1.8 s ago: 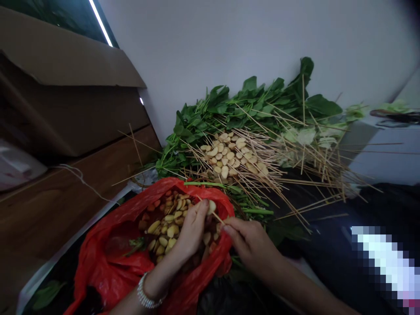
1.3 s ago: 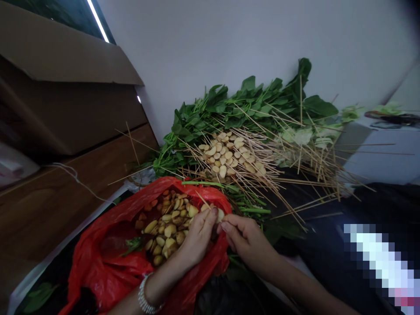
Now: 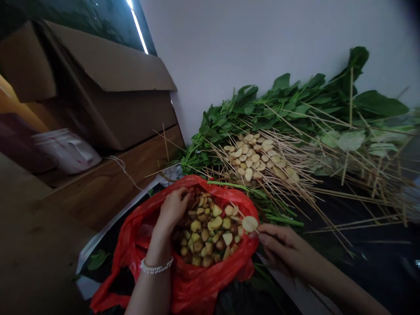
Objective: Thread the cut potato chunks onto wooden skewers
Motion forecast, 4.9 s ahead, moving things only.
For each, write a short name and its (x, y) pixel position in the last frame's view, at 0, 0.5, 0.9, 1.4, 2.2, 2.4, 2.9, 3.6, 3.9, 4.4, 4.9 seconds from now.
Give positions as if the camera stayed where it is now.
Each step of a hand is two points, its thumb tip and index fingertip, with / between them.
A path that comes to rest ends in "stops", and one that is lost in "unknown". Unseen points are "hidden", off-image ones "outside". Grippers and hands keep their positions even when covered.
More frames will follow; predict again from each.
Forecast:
wooden skewer: (256, 231) (253, 235) (253, 236) (256, 230) (251, 235) (251, 235) (251, 236) (252, 235) (251, 229) (240, 216) (249, 228)
round potato slice: hidden hidden hidden (207, 193) (218, 200) (218, 200) (218, 201) (222, 204) (222, 198) stops
left hand: (192, 195)/(193, 197) (200, 203)/(201, 198) (200, 206)/(203, 198) (209, 190)/(210, 187) (220, 199)/(220, 193) (220, 199)/(221, 193) (219, 199)/(220, 193) (225, 203)/(225, 197) (224, 199)/(222, 199) (226, 199)/(223, 205) (227, 201)/(223, 206)
right hand: (255, 234)/(255, 246) (250, 239)/(249, 251) (250, 240)/(249, 250) (254, 233)/(255, 247) (251, 237)/(254, 256) (251, 238)/(252, 255) (251, 238)/(251, 255) (253, 238)/(256, 257) (255, 234)/(261, 253) (261, 240)/(251, 229) (255, 235)/(254, 246)

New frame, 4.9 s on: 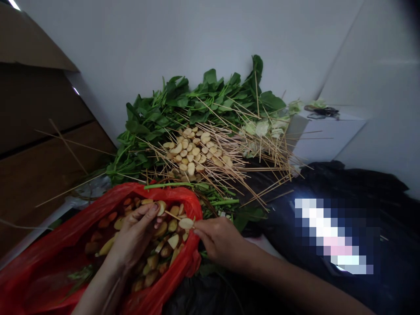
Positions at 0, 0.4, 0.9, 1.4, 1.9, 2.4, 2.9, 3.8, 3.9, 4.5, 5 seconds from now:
wooden skewer: (192, 227) (191, 227) (187, 226) (186, 231) (183, 233) (180, 238) (180, 240) (181, 237) (179, 238) stops
round potato slice: (186, 223) (185, 224) (178, 221) (177, 225) (174, 230) (171, 234) (170, 234) (170, 232) (169, 232) stops
round potato slice: (160, 207) (163, 209) (155, 207) (150, 210) (146, 218) (148, 218) (148, 218) (150, 219) (149, 219) (151, 220) (154, 220)
left hand: (162, 208)/(161, 215) (165, 209)/(164, 214) (159, 205)/(158, 210) (135, 206)/(154, 223) (139, 207)/(147, 226) (145, 207)/(144, 227) (145, 206)/(144, 227) (144, 208)/(146, 228) (144, 208)/(147, 228) stops
right hand: (197, 232)/(197, 243) (197, 237)/(198, 245) (194, 234)/(196, 246) (192, 240)/(192, 254) (199, 243)/(187, 243) (191, 247)/(188, 260) (183, 248)/(185, 269) (189, 249)/(184, 260) (187, 248)/(184, 265) (184, 249)/(182, 265) (183, 248)/(183, 267)

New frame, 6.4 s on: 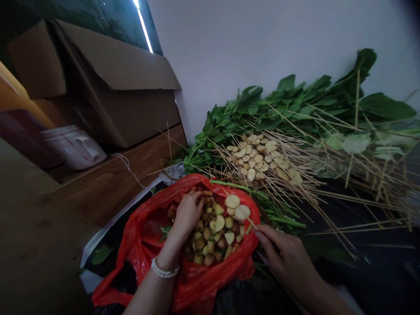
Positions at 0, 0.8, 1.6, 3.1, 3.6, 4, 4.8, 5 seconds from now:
wooden skewer: (250, 220) (247, 224) (248, 224) (244, 230) (244, 231) (243, 229) (241, 224) (240, 228)
round potato slice: (242, 212) (239, 216) (240, 215) (235, 221) (235, 222) (235, 219) stops
round potato slice: (232, 201) (229, 206) (230, 204) (224, 212) (226, 212) (225, 209) stops
round potato slice: hidden hidden (206, 193) (212, 195) (215, 198) (214, 195) stops
left hand: (203, 198)/(206, 196) (205, 202)/(206, 199) (210, 193)/(208, 191) (213, 195)/(216, 186) (216, 196)/(218, 191) (216, 193)/(220, 191) (219, 194)/(220, 196) (220, 194)/(221, 196)
right hand: (259, 235)/(250, 236) (254, 237)/(248, 243) (257, 237)/(249, 243) (252, 243)/(252, 262) (251, 243)/(248, 260) (253, 241)/(249, 255) (254, 251)/(242, 233) (249, 242)/(241, 252)

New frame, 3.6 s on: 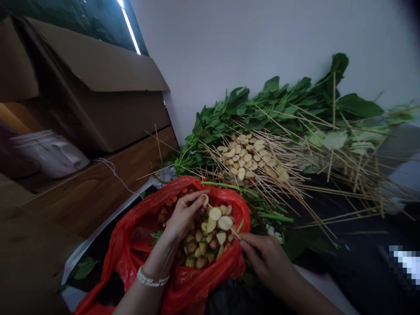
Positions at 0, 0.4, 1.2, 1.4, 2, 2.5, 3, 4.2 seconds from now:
wooden skewer: (234, 231) (233, 229) (231, 224) (229, 228) (233, 229) (228, 226) (226, 228) (232, 220)
round potato slice: (225, 222) (224, 220) (223, 218) (221, 220) (224, 220) (219, 217) (217, 219) (223, 210)
round potato slice: (215, 214) (214, 210) (213, 209) (211, 209) (213, 210) (208, 208) (207, 209) (213, 199)
round potato slice: (205, 200) (203, 197) (205, 197) (205, 197) (207, 199) (202, 197) (202, 199) (205, 190)
left hand: (205, 198)/(207, 192) (205, 194)/(209, 193) (208, 196)/(209, 198) (209, 196)/(210, 198) (210, 197)/(214, 199) (202, 194)/(207, 201) (201, 195)/(204, 206) (189, 187)/(206, 193)
right hand: (240, 242)/(238, 259) (242, 240)/(238, 255) (244, 250)/(232, 233) (238, 242)/(231, 252) (240, 238)/(236, 255) (239, 240)/(234, 253) (237, 242)/(234, 260) (242, 233)/(231, 237)

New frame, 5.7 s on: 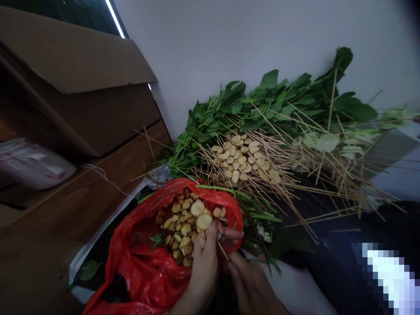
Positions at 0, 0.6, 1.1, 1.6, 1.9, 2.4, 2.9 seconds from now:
wooden skewer: (222, 249) (222, 250) (223, 253) (221, 233) (225, 227) (216, 234) (227, 241)
round potato slice: (217, 237) (219, 237) (225, 244) (233, 252) (237, 243) (224, 246) (229, 244)
round potato slice: (204, 221) (204, 222) (207, 224) (214, 219) (217, 213) (212, 221) (224, 231)
round potato slice: (198, 208) (198, 209) (202, 210) (209, 206) (212, 202) (201, 208) (208, 205)
left hand: (218, 220)/(224, 229) (221, 223)/(229, 234) (222, 224)/(230, 238) (233, 240)/(233, 246) (240, 229)/(245, 236) (214, 207)/(219, 214) (222, 213)/(231, 219)
right hand: (233, 264)/(221, 269) (224, 273)/(217, 253) (226, 265)/(215, 268) (231, 262)/(218, 253) (239, 255)/(225, 250) (231, 258)/(223, 266) (224, 251)/(217, 251)

